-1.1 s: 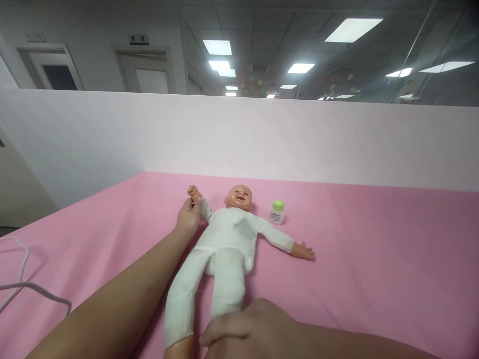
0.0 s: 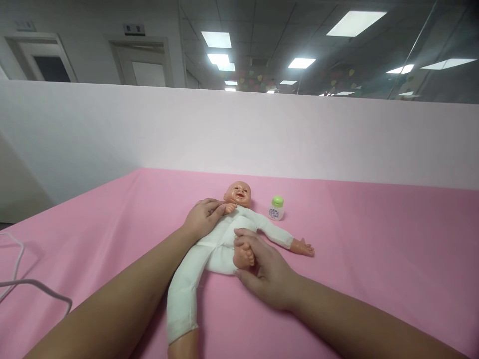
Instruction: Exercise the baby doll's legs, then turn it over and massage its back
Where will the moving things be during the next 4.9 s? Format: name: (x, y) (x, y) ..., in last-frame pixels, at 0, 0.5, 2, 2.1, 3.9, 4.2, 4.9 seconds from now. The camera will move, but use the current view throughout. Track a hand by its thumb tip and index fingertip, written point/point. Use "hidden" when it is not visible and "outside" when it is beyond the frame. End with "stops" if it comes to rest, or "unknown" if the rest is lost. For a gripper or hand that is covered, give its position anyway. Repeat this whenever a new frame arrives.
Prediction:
left hand: (225, 206)/(229, 205) (225, 209)/(223, 201) (200, 195)/(198, 196) (207, 197)/(205, 192) unknown
right hand: (241, 273)/(235, 245) (236, 289)/(232, 258) (224, 327)/(219, 292) (234, 303)/(229, 272) unknown

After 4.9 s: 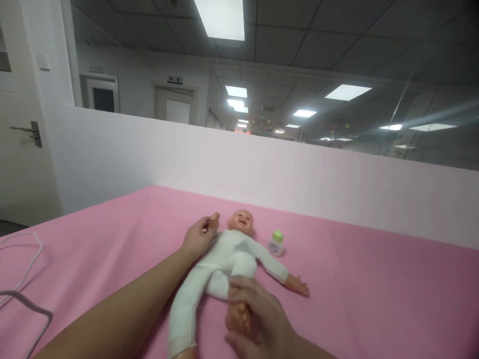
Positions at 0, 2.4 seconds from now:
right hand: (228, 341)/(229, 305) (233, 343)/(234, 339)

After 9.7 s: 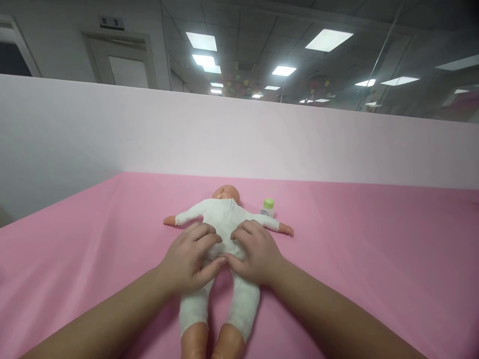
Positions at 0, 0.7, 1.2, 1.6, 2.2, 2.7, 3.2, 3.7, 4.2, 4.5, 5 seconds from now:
baby doll in white bodysuit: (224, 242) (224, 247) (225, 245) (224, 247) (224, 246) (223, 247) (223, 247) (223, 247) (221, 256) stops
left hand: (223, 258)/(224, 244) (226, 260)/(220, 261) (219, 251)/(223, 249) (222, 251)/(220, 257) (217, 248)/(224, 244) (217, 246)/(223, 242) (213, 248)/(223, 236) (214, 248)/(224, 229) (215, 234)/(202, 253) (216, 240)/(220, 235) (217, 242)/(225, 237)
right hand: (225, 256)/(231, 243) (233, 260)/(238, 264) (232, 246)/(234, 250) (231, 253)/(230, 258) (232, 245)/(231, 248) (229, 248)/(227, 248) (230, 246)/(227, 242) (229, 245)/(225, 234) (231, 245)/(226, 252) (230, 244)/(225, 235) (230, 246)/(225, 237)

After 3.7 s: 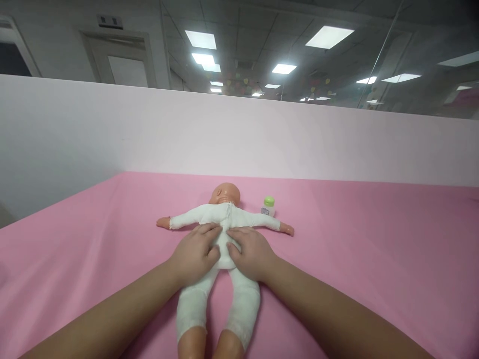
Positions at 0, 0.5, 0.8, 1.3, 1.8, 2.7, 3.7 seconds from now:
baby doll in white bodysuit: (224, 245) (221, 254) (222, 253) (223, 256) (224, 254) stops
left hand: (215, 246)/(225, 227) (216, 232)/(203, 251) (217, 238)/(221, 233) (218, 240)/(225, 236) (216, 241)/(224, 223) (219, 242)/(224, 220) (212, 229)/(208, 225)
right hand: (230, 243)/(226, 232) (232, 243)/(227, 250) (231, 242)/(226, 233) (231, 244)/(225, 235) (232, 240)/(227, 226) (235, 244)/(228, 224) (235, 236)/(237, 220)

